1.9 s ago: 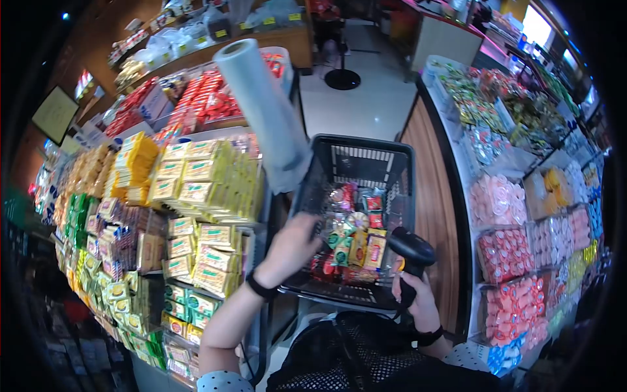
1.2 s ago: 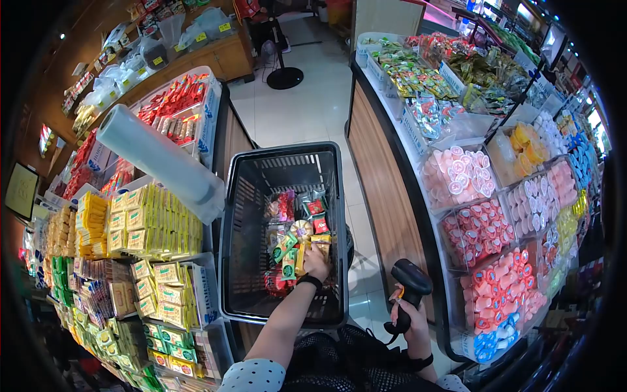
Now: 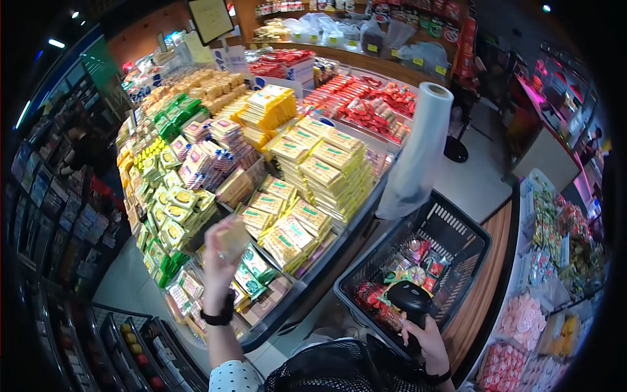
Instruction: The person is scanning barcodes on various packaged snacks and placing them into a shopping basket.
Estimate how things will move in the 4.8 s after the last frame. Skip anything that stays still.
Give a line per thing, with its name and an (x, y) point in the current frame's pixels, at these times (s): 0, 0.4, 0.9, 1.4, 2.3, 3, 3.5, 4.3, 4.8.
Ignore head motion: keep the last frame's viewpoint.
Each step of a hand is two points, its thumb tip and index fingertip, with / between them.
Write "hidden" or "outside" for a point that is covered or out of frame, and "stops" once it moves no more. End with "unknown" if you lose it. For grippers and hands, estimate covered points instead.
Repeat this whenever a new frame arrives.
black handheld barcode scanner: (410, 304) (400, 304) (415, 291) (437, 293) (454, 319) (449, 327) (421, 338) (377, 321) (423, 319)
cracker packet with striped ends: (233, 238) (187, 181) (195, 159) stops
green snack packet: (391, 272) (391, 272) (391, 272) (391, 272) (399, 269) (401, 288) (378, 306) (250, 267) (256, 259)
left hand: (248, 248)/(231, 224) (174, 184)/(176, 170) (181, 165)/(182, 147) (386, 209)/(392, 196) (404, 272)/(402, 266) (420, 301)/(419, 278) (393, 316)/(391, 297) (241, 268)/(247, 260) (339, 289)/(349, 276)
right hand: (403, 321)/(404, 317) (392, 320)/(395, 314) (405, 307)/(408, 303) (426, 299)/(429, 299) (443, 325)/(446, 325) (440, 343)/(436, 333) (412, 354)/(411, 349) (365, 334)/(364, 329) (406, 325)/(406, 320)

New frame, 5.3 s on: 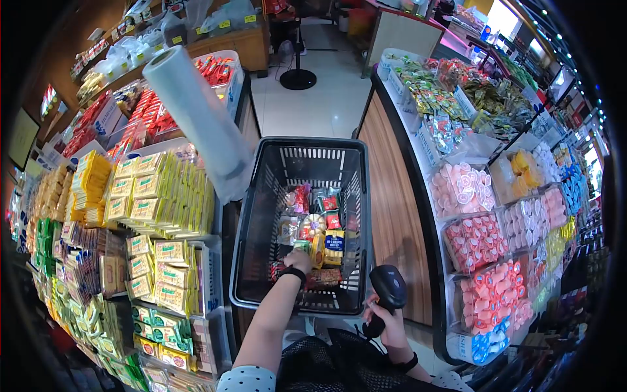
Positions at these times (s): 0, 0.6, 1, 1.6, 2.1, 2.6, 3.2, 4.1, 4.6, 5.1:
black handheld barcode scanner: (387, 292) (393, 260) (374, 291) (344, 308) (303, 319) (314, 298) (361, 285) (372, 273) (376, 269) (411, 302)
green snack packet: (302, 250) (303, 230) (295, 266) (294, 285) (155, 356) (166, 325) stops
yellow snack packet with red emblem: (317, 250) (317, 250) (317, 250) (317, 250) (317, 250) (317, 250) (317, 250) (316, 237) (327, 233) (306, 303)
left hand: (304, 255)/(298, 248) (310, 248)/(299, 223) (315, 282)/(293, 257) (303, 306)/(285, 285) (148, 367)/(138, 360) (135, 330)/(124, 314) (254, 294)/(245, 281) (327, 245)/(321, 232) (325, 248)/(320, 227) (344, 312)/(313, 273)
right hand: (374, 303)/(371, 295) (383, 273)/(378, 266) (371, 315)/(361, 304) (339, 333)/(339, 329) (297, 337)/(298, 331) (303, 318)/(309, 308) (353, 296)/(355, 291) (370, 286)/(364, 286) (375, 282)/(364, 282) (397, 335)/(386, 319)

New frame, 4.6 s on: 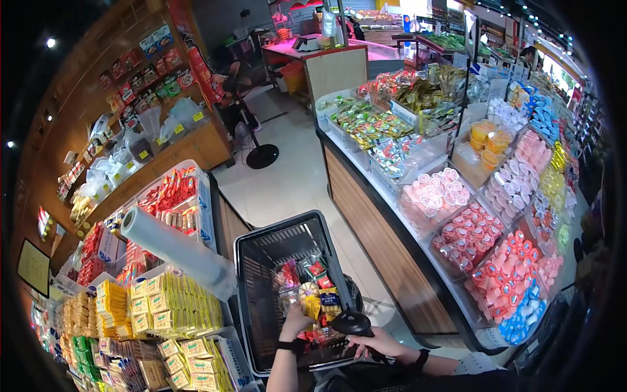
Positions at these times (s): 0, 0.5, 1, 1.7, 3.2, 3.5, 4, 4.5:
black handheld barcode scanner: (353, 325) (352, 358) outside (274, 376) (339, 333) (349, 334) outside outside
yellow snack packet with red emblem: (312, 306) (270, 371) outside outside hidden outside stops
yellow snack packet with red emblem: hidden hidden hidden hidden (303, 301) (277, 343) outside outside
left hand: (314, 318)/(304, 303) (301, 374)/(265, 355) outside/(219, 383) outside (311, 311)/(305, 307) (304, 351)/(285, 332) outside outside
right hand: (352, 337)/(348, 338) (348, 384)/(338, 372) outside (278, 389)/(276, 385) (343, 345)/(338, 345) (353, 347)/(339, 347) outside outside

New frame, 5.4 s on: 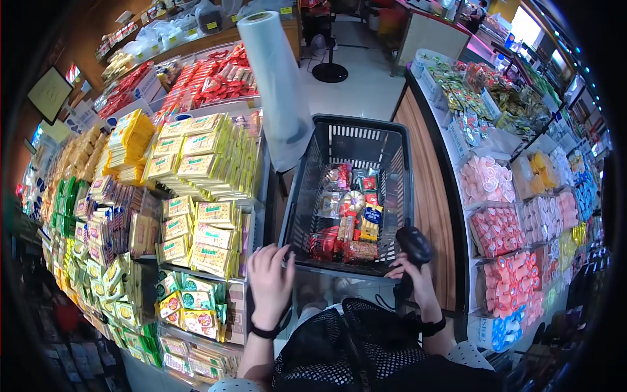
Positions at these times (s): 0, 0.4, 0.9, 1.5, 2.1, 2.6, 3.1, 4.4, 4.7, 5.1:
black handheld barcode scanner: (413, 251) (398, 253) (396, 258) (396, 238) (401, 213) (411, 146) (407, 133) (392, 101) (374, 81) (359, 62)
black plastic shopping basket: (351, 196) (351, 196) (351, 196) (351, 196) (351, 196) (351, 196) (358, 122) (350, 93) (338, 81) (326, 70)
left hand: (286, 256)/(281, 245) (308, 231)/(297, 219) (304, 229)/(301, 222) (306, 227)/(303, 221) (309, 198)/(307, 193) (336, 144)/(336, 140) (333, 127)/(335, 121) (331, 102)/(333, 99) (318, 90)/(319, 86) (313, 77)/(311, 73)
right hand: (403, 259)/(398, 255) (394, 266)/(391, 260) (390, 272)/(388, 263) (388, 245)/(389, 241) (394, 216)/(391, 217) (406, 149)/(404, 152) (404, 139)/(401, 135) (389, 103)/(386, 105) (370, 83)/(369, 86) (357, 64)/(356, 68)

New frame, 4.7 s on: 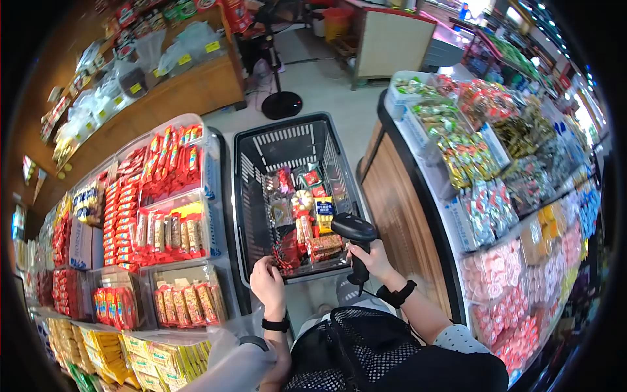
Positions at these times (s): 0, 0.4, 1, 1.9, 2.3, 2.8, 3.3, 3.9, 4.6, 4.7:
black handheld barcode scanner: (355, 235) (323, 183) (319, 159) (320, 160) (322, 161) (323, 165) (328, 169) (325, 163) stops
black plastic shopping basket: (296, 199) (273, 169) (276, 185) stops
nut bar in red-edged clear wrapper: (325, 244) (325, 244) (325, 244) (281, 195) (278, 190) (253, 196) (202, 313) stops
left hand: (272, 265)/(271, 258) (257, 233)/(252, 225) (291, 200)/(288, 190) (282, 168)/(270, 159) (286, 170)/(270, 162) (248, 191)/(225, 170) (199, 320)/(189, 314) (283, 177)/(269, 170) (314, 219)/(312, 217) (316, 217)/(314, 214)
right hand: (350, 245)/(347, 244) (321, 193)/(320, 198) (317, 166)/(315, 170) (319, 163)/(318, 171) (322, 164)/(321, 173) (323, 169)/(323, 179) (327, 171)/(326, 183) (326, 164)/(325, 176) stops

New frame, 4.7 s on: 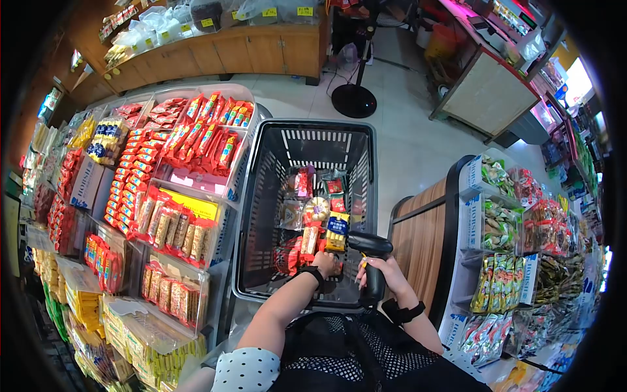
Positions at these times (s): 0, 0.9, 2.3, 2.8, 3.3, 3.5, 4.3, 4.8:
black handheld barcode scanner: (371, 251) (370, 253) (365, 255) (327, 285) (367, 265) (360, 262) (360, 257) (365, 249)
nut bar in red-edged clear wrapper: (332, 266) (329, 269) (251, 243) (254, 262) (165, 306) (175, 303) stops
left hand: (332, 265)/(332, 259) (327, 269)/(321, 263) (225, 236)/(262, 249) (248, 272)/(266, 253) (170, 305)/(152, 294) (178, 304)/(158, 296) (292, 225)/(289, 218) (319, 248)/(312, 238)
right hand: (369, 258)/(362, 262) (370, 255)/(361, 264) (364, 260)/(355, 264) (331, 292)/(323, 296) (358, 270)/(357, 269) (354, 266)/(352, 266) (354, 261)/(350, 264) (359, 256)/(356, 255)

